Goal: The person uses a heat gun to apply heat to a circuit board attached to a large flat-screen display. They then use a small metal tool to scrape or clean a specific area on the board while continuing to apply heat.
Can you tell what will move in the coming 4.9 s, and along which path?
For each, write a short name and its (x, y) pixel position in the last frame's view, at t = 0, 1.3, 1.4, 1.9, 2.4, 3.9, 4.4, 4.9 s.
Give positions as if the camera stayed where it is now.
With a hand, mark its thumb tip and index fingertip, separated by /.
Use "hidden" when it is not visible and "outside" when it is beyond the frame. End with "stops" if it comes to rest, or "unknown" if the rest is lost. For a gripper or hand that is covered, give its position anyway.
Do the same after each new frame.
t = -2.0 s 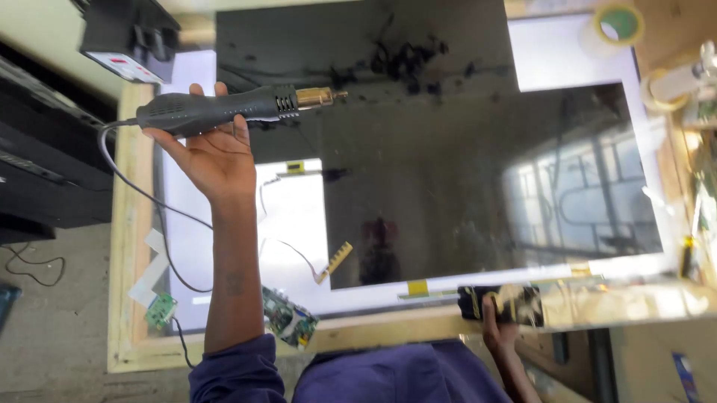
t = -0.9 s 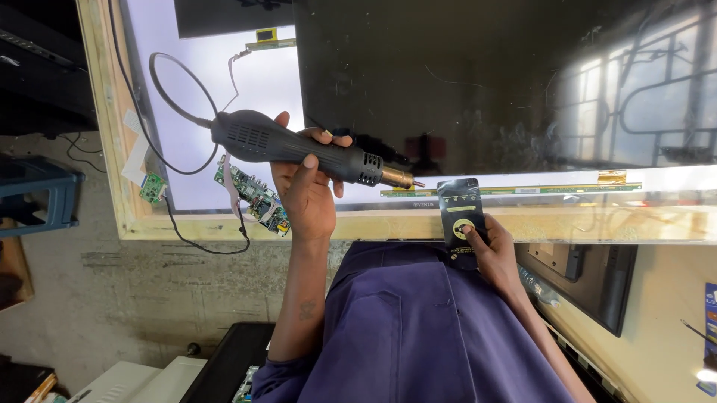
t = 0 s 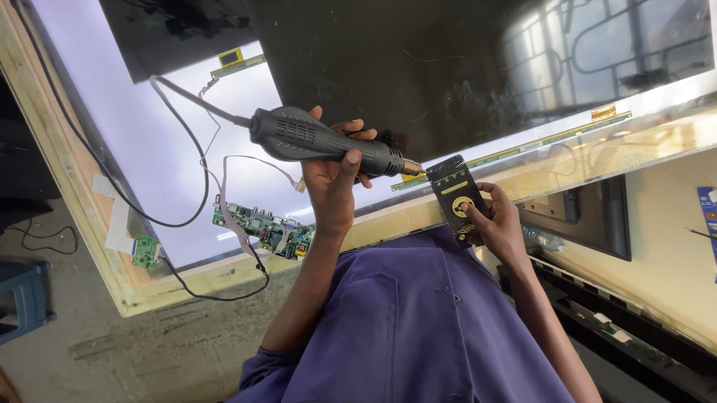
black heat gun: (330, 143) (332, 151) (330, 151) (334, 152) (341, 152) (331, 151) (344, 153) (347, 152)
black screen protector card with gold print: (459, 199) (461, 196) (461, 196) (462, 190) (466, 188) (470, 221) (482, 158) (469, 151)
left hand: (354, 152)/(317, 111) (351, 162)/(334, 125) (350, 162)/(333, 125) (353, 162)/(336, 127) (361, 161)/(344, 127) (352, 160)/(335, 125) (364, 162)/(345, 128) (369, 162)/(348, 126)
right hand: (460, 207)/(467, 190) (465, 201)/(474, 176) (466, 200)/(474, 174) (465, 193)/(469, 166) (473, 188)/(476, 163) (458, 249)/(458, 243) (447, 186)/(453, 213) (440, 182)/(449, 208)

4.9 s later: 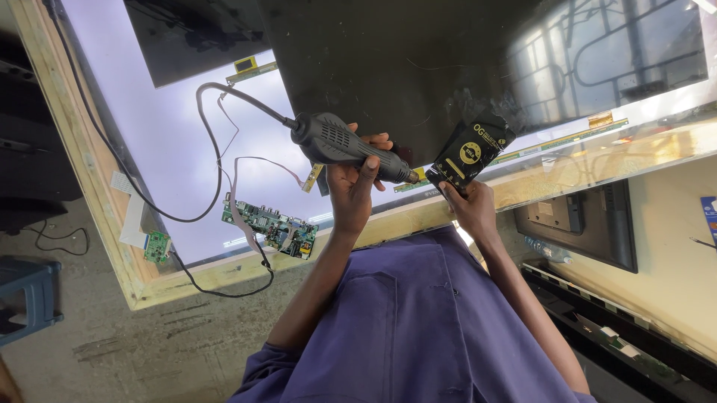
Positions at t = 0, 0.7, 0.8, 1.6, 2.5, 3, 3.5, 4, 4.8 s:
black heat gun: (352, 149) (359, 148) (365, 148) (387, 148) stops
left hand: (372, 157)/(353, 125) (383, 157)/(367, 125) (387, 156)/(371, 125) (412, 161)/(396, 127) stops

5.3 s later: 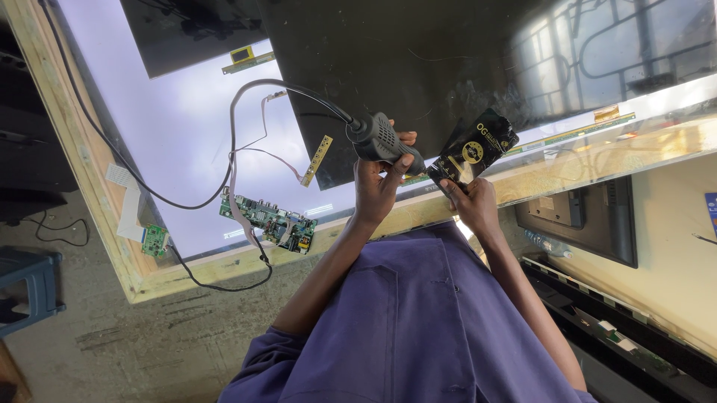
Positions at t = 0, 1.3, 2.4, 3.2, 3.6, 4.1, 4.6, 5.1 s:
black screen protector card with gold print: (473, 152) (471, 152) (474, 159) (473, 159) (474, 158) (472, 151) (468, 146) (460, 138)
right hand: (440, 180)/(456, 212) (439, 179)/(451, 209) (439, 182)/(440, 213) (439, 183)/(442, 214) (439, 181)/(441, 212) (441, 177)/(444, 207) (446, 185)/(447, 200) (447, 176)/(451, 193)

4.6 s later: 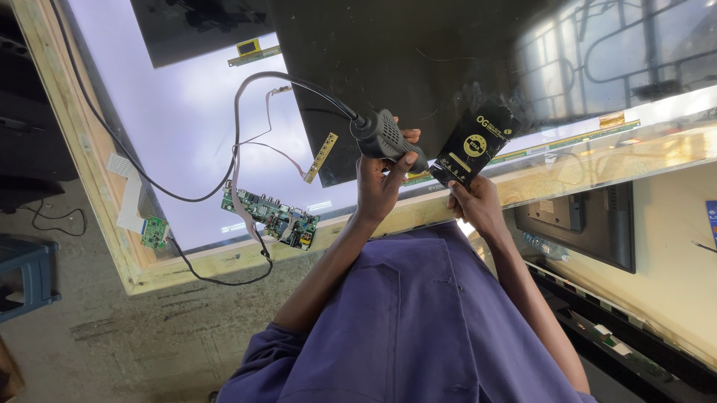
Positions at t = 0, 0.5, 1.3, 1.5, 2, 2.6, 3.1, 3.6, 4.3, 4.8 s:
black heat gun: (387, 140) (387, 140) (386, 140) (385, 141) (386, 143) (343, 146) stops
black screen protector card with gold print: (474, 147) (466, 139) (465, 138) (466, 139) (503, 158) (626, 175) (495, 273) (494, 254) (516, 266) (495, 244)
left hand: (411, 154)/(397, 121) (412, 155)/(396, 121) (411, 155)/(396, 121) (411, 155)/(395, 121) (410, 156)/(394, 122) (364, 159)/(349, 119) (357, 159)/(340, 119) (351, 159)/(333, 119) (352, 160)/(336, 118) (355, 155)/(337, 114)
right hand: (451, 185)/(451, 200) (452, 176)/(455, 194) (453, 176)/(454, 190) (454, 176)/(454, 190) (504, 192)/(493, 202) (632, 226)/(648, 221) (575, 257)/(554, 257) (551, 238)/(558, 224) (529, 248)/(574, 194) (509, 225)/(497, 224)

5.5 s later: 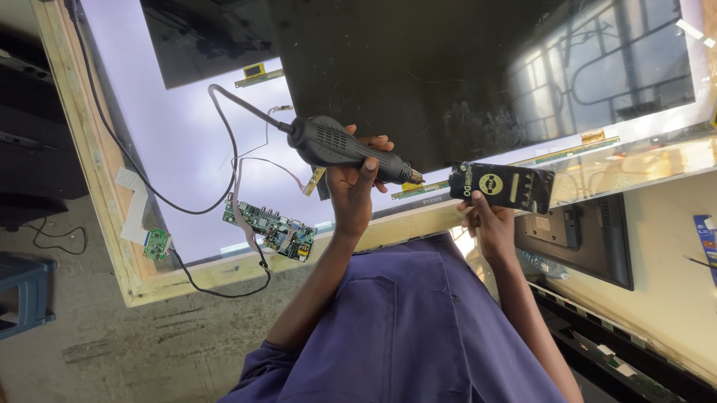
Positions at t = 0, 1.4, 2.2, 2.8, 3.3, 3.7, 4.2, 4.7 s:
black heat gun: (352, 150) (364, 152) (377, 153) stops
black screen protector card with gold print: (501, 187) (468, 186) (468, 189) (468, 189) (468, 190) stops
left hand: (370, 160)/(353, 127) (389, 162)/(372, 132) (400, 164)/(386, 134) stops
right hand: (475, 194)/(469, 202) (448, 193)/(445, 202) (448, 196)/(443, 198) (448, 197)/(442, 199) (448, 197)/(442, 200) (447, 198)/(441, 202) (447, 200)/(441, 205) (447, 199)/(438, 211)

